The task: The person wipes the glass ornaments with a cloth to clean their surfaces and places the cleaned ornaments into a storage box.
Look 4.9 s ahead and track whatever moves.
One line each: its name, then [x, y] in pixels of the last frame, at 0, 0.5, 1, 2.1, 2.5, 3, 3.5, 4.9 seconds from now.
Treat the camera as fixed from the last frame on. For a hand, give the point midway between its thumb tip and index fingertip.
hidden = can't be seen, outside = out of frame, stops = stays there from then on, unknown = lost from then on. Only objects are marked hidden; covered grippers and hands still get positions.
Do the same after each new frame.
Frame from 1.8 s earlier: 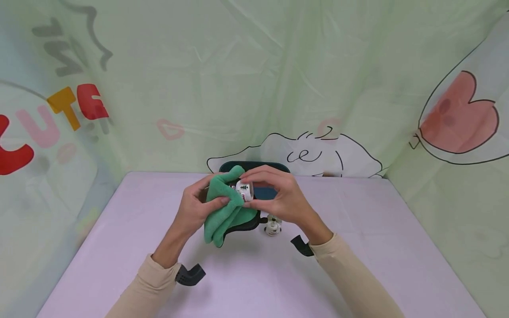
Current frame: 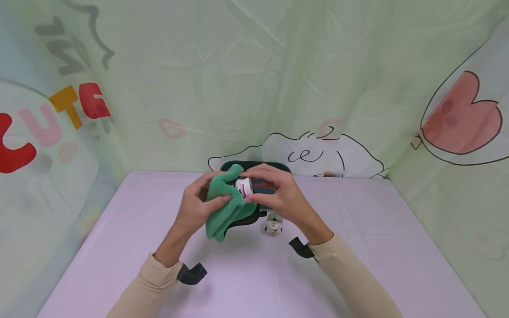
green cleaning cloth: [227, 204] [227, 205] [225, 199] [219, 190] [221, 191] [219, 189] [223, 189] [225, 196]
left hand: [240, 186] [238, 182] [235, 178] [227, 171] [231, 172] [226, 169] [235, 176] [234, 177]

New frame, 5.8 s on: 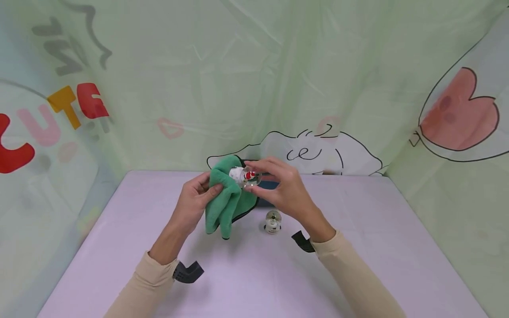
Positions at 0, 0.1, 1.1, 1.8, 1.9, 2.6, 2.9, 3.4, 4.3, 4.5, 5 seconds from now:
green cleaning cloth: [227, 197] [228, 196] [226, 195] [220, 190] [221, 190] [227, 198] [220, 205] [207, 210] [192, 217] [189, 219] [186, 220]
snow globe with red figure: [246, 176] [245, 179] [244, 175] [242, 183] [241, 183] [243, 176] [242, 173] [239, 170] [236, 173] [235, 175] [236, 178]
left hand: [236, 179] [236, 178] [234, 177] [227, 173] [231, 174] [234, 183] [226, 187] [214, 192] [197, 198] [194, 201] [191, 202]
right hand: [258, 179] [256, 183] [256, 178] [252, 186] [252, 187] [255, 178] [254, 173] [248, 167] [246, 171] stops

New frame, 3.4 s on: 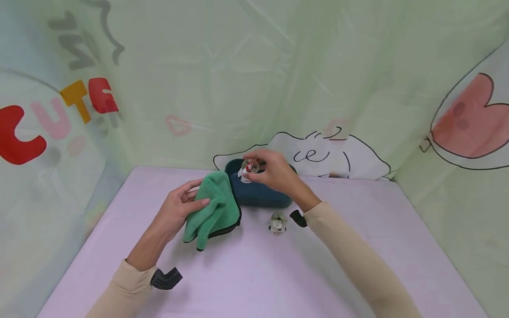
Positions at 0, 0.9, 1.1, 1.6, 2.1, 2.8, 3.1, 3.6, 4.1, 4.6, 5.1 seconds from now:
green cleaning cloth: [214, 208] [198, 215] [195, 218] [193, 218] [195, 218] [202, 212] [209, 207] [221, 201] [225, 201] [228, 199] [231, 195]
snow globe with red figure: [248, 170] [244, 173] [243, 174] [243, 178] [244, 180] [247, 181] [247, 181] [247, 181] [247, 181] [247, 181] hidden
snow globe with white figure: [278, 223] [278, 223] [278, 223] [278, 223] [278, 223] [278, 223] [278, 223] [278, 223] [278, 223] [280, 223] [283, 211]
left hand: [221, 191] [204, 197] [201, 199] [198, 201] [201, 200] [207, 194] [214, 188] [226, 184] [231, 183] [235, 182] [238, 177]
right hand: [256, 167] [252, 171] [252, 172] [252, 174] [255, 176] [262, 171] [269, 179] [288, 210] [291, 220] [288, 224] [291, 212]

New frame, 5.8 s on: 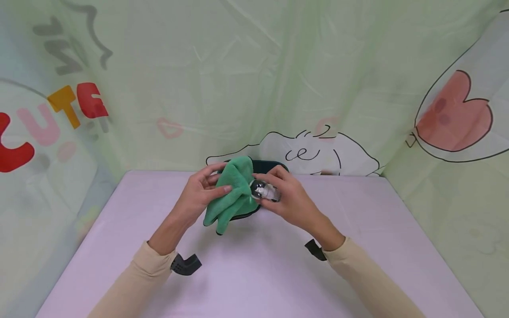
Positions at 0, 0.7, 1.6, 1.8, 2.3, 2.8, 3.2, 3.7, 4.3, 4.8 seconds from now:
snow globe with white figure: [265, 191] [256, 188] [249, 174] [247, 177] stops
right hand: [268, 189] [259, 186] [265, 178] [263, 180] [262, 183] [260, 179] [261, 177] [259, 180] stops

